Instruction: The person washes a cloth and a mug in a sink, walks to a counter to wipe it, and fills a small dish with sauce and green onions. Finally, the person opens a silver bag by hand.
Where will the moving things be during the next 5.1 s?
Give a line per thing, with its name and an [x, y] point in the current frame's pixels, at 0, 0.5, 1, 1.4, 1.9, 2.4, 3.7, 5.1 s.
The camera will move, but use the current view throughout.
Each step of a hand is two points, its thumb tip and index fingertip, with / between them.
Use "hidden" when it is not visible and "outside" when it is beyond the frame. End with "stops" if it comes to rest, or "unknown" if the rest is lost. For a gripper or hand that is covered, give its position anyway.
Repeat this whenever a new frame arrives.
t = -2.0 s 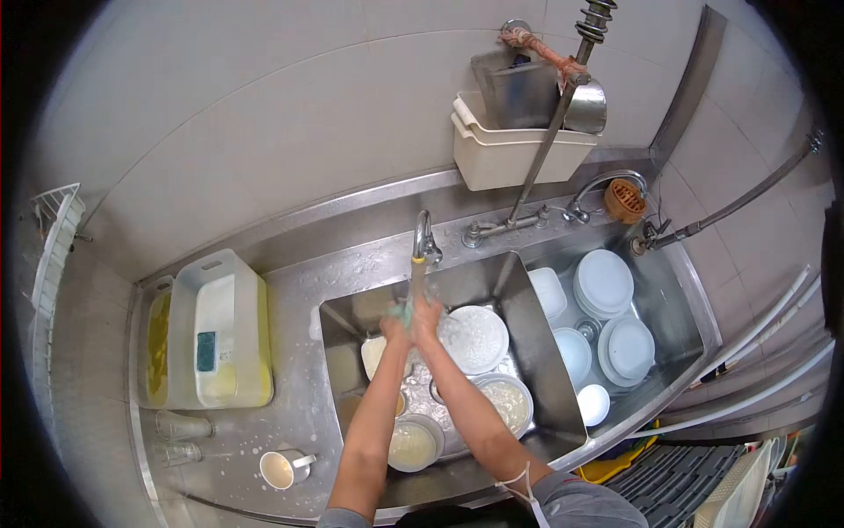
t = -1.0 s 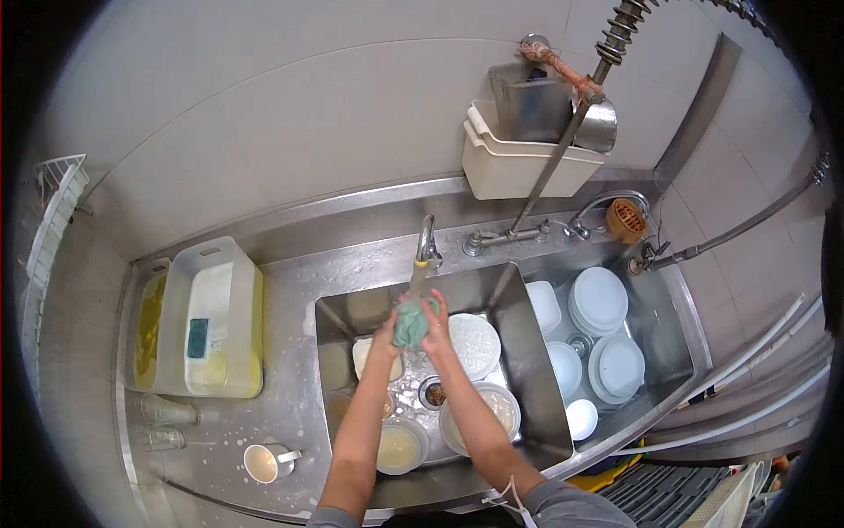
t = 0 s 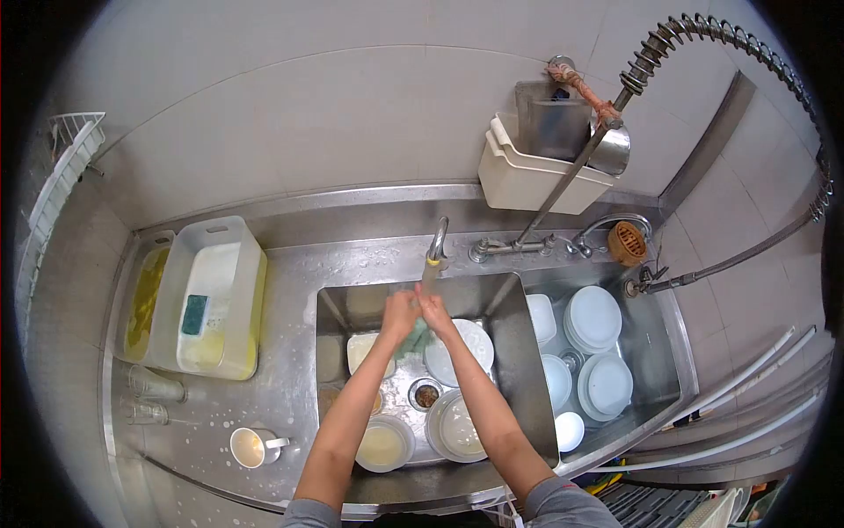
green cloth: [417, 335] [411, 325] [420, 326] [419, 325] [421, 332] [408, 317] [418, 307] [419, 324]
left hand: [419, 300]/[417, 300] [410, 306]/[415, 310] [424, 298]/[428, 299] [397, 295]/[405, 302] [429, 300]/[427, 305] [389, 297]/[402, 301] [414, 287]/[411, 281] [413, 309]/[420, 305]
right hand: [417, 290]/[410, 301] [416, 289]/[416, 303] [431, 291]/[425, 298] [428, 280]/[417, 291] [440, 279]/[439, 276] [430, 296]/[422, 290] [431, 298]/[427, 299] [422, 330]/[426, 309]

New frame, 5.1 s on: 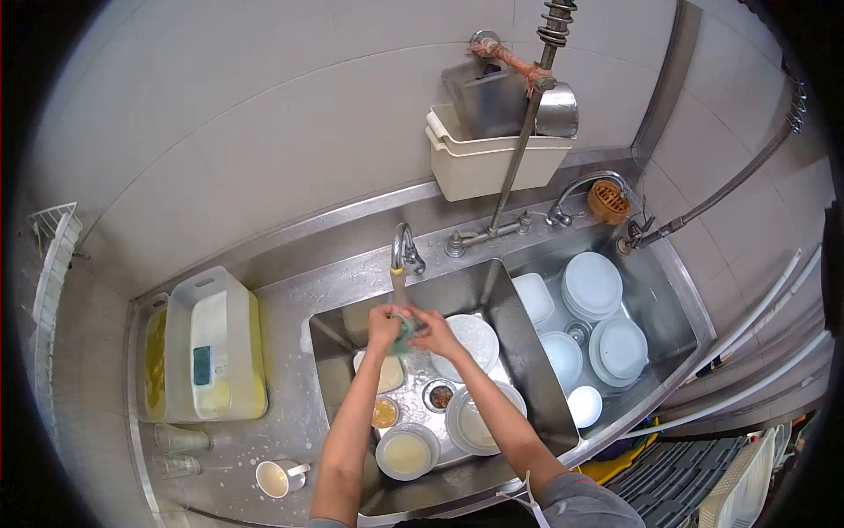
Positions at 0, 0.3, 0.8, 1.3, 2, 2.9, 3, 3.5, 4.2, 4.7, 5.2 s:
green cloth: [406, 331] [396, 323] [415, 320] [407, 325] [411, 344] [347, 460] [339, 474] outside outside hidden hidden
white mug: [277, 478] [277, 478] [277, 478] [277, 478] [277, 478] [277, 478] [277, 478] [277, 478] [400, 335] [398, 329] [388, 336]
left hand: [398, 317]/[404, 312] [367, 321]/[375, 318] [421, 310]/[417, 307] [386, 306]/[394, 305] [372, 336]/[386, 332] [446, 400]/[447, 403] [442, 400]/[441, 400] [256, 514]/[263, 504] [303, 493]/[321, 494] [392, 397]/[390, 383] [411, 349]/[405, 346]
right hand: [411, 337]/[411, 316] [409, 319]/[404, 307] [417, 306]/[403, 312] [413, 289]/[408, 291] [425, 317]/[416, 316] [411, 445]/[407, 441] [410, 439]/[408, 435] [308, 480]/[278, 461] [396, 356]/[406, 344] [421, 315]/[400, 323] [399, 320]/[395, 325]

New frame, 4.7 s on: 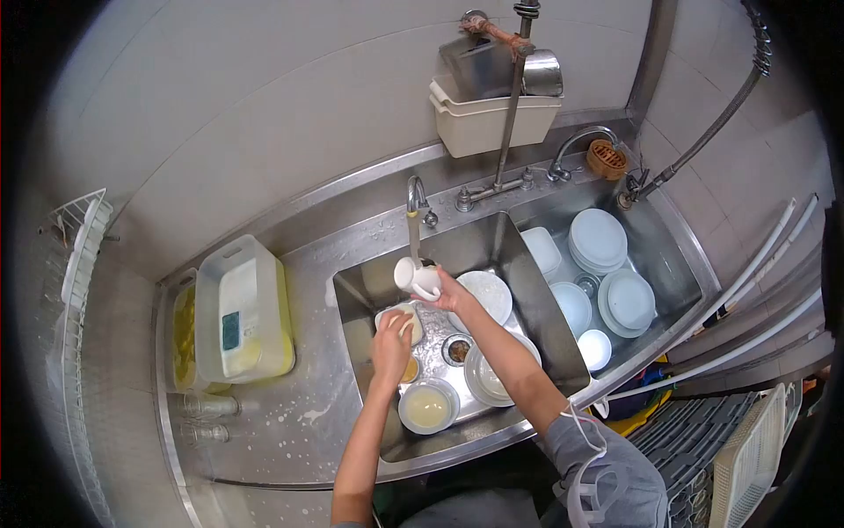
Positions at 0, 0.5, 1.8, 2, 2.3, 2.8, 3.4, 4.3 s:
green cloth: hidden hidden [392, 310] [396, 318] [403, 326] [407, 330] [392, 319] [399, 308]
left hand: [412, 329]/[409, 316] [427, 289]/[422, 289] [391, 259]/[388, 275] [390, 268]/[390, 285] [414, 279]/[402, 279] [408, 280]/[399, 287] [375, 276]/[375, 278] [394, 269]/[388, 267]
right hand: [436, 263]/[417, 272] [415, 264]/[412, 271] [431, 294]/[413, 290] [414, 307]/[411, 307] [421, 286]/[413, 297] [413, 259]/[419, 265] [419, 309]/[408, 296] [408, 273]/[406, 277]

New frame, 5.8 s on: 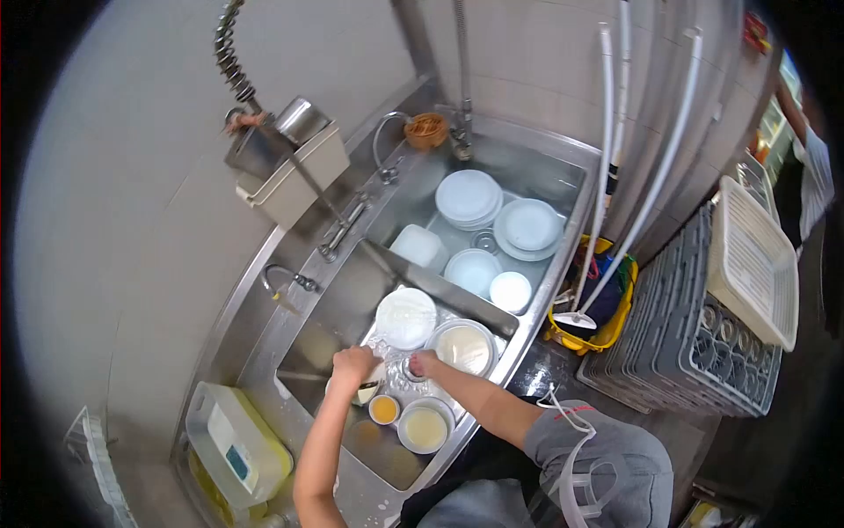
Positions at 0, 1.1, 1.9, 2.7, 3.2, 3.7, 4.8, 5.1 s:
green cloth: [363, 392] hidden [722, 516] [743, 430] [750, 395] [754, 364] [765, 306] [787, 258]
white mug: [369, 378] [678, 453] outside [729, 499] [748, 481] [788, 386] [798, 284] [810, 246]
left hand: [381, 361]/[364, 359] [679, 471]/[676, 459] outside/[729, 527] [742, 449]/[740, 444] [757, 433]/[754, 430] [761, 371]/[757, 369] [768, 308]/[764, 308] [791, 252]/[786, 254]
right hand: [410, 355]/[407, 356] [659, 478]/[669, 464] outside outside [752, 477]/[752, 478] [790, 383]/[788, 385] [800, 282]/[797, 287] [812, 247]/[811, 252]

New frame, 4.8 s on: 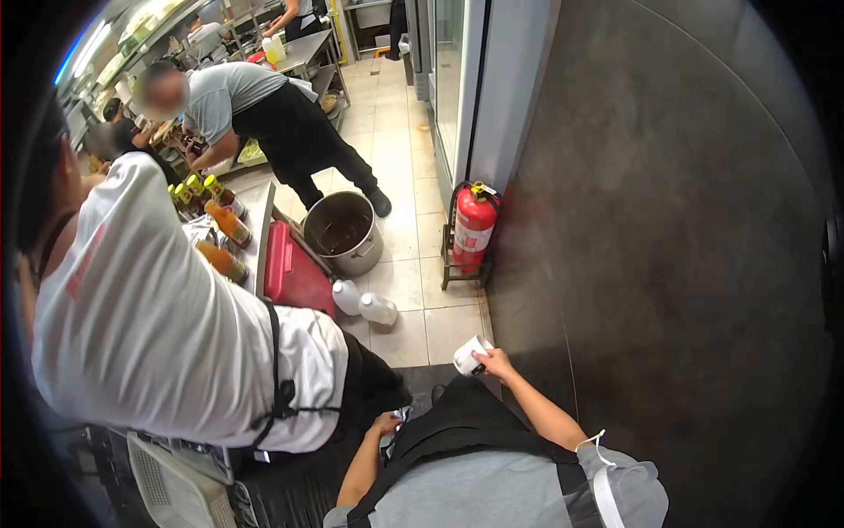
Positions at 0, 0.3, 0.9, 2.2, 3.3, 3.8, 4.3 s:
green cloth: [400, 417] [404, 339] hidden [349, 48] [266, 66] [248, 93] [252, 116]
white mug: [472, 356] [482, 269] [418, 129] [391, 46] [319, 38] [294, 45] [282, 46]
left hand: [403, 421]/[399, 419] [426, 309]/[422, 312] [376, 127]/[372, 120] [348, 41]/[341, 43] [255, 68]/[254, 67] [241, 96]/[243, 95] [245, 121]/[248, 119]
right hand: [473, 354]/[476, 358] [484, 271]/[494, 277] [418, 134]/[427, 137] [392, 46]/[398, 47] [322, 38]/[325, 37] [298, 43]/[300, 44] [286, 44]/[288, 44]

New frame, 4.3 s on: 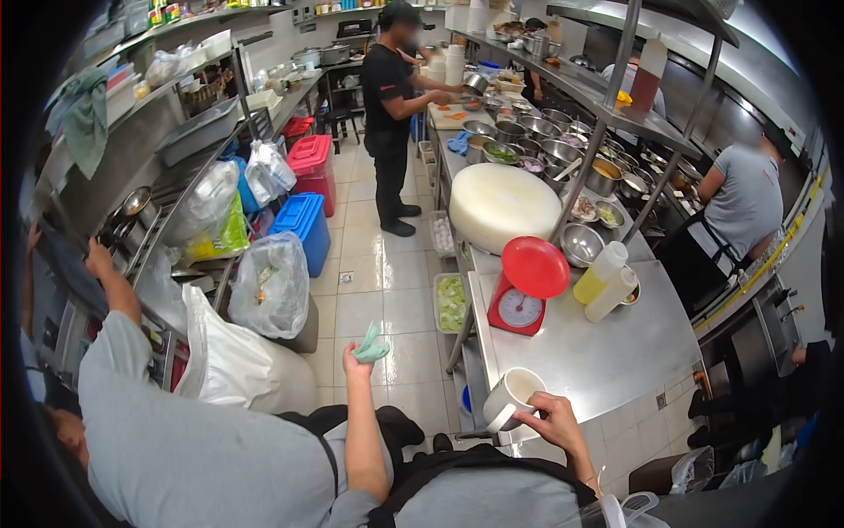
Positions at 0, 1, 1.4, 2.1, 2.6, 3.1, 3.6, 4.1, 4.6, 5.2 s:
green cloth: [371, 347] [355, 388] [357, 379] [342, 368] [322, 285] hidden hidden hidden hidden hidden
white mug: [514, 399] [476, 311] [439, 282] [415, 211] [357, 149] [329, 121] [338, 106] [347, 94] [369, 81] [345, 76]
left hand: [351, 340]/[354, 346] [336, 376]/[339, 381] [340, 369]/[341, 372] [334, 343]/[334, 349] [321, 265]/[321, 272] [307, 205]/[304, 211] [306, 147]/[303, 150] [308, 118]/[306, 120] [338, 96]/[338, 97] [313, 87]/[311, 88]
right hand: [516, 415]/[531, 414] [476, 323]/[487, 325] [440, 290]/[451, 291] [413, 214]/[424, 216] [359, 150]/[366, 147] [329, 123]/[335, 123] [336, 108]/[341, 109] [344, 94]/[349, 96] [367, 82]/[371, 83] [344, 76]/[347, 77]

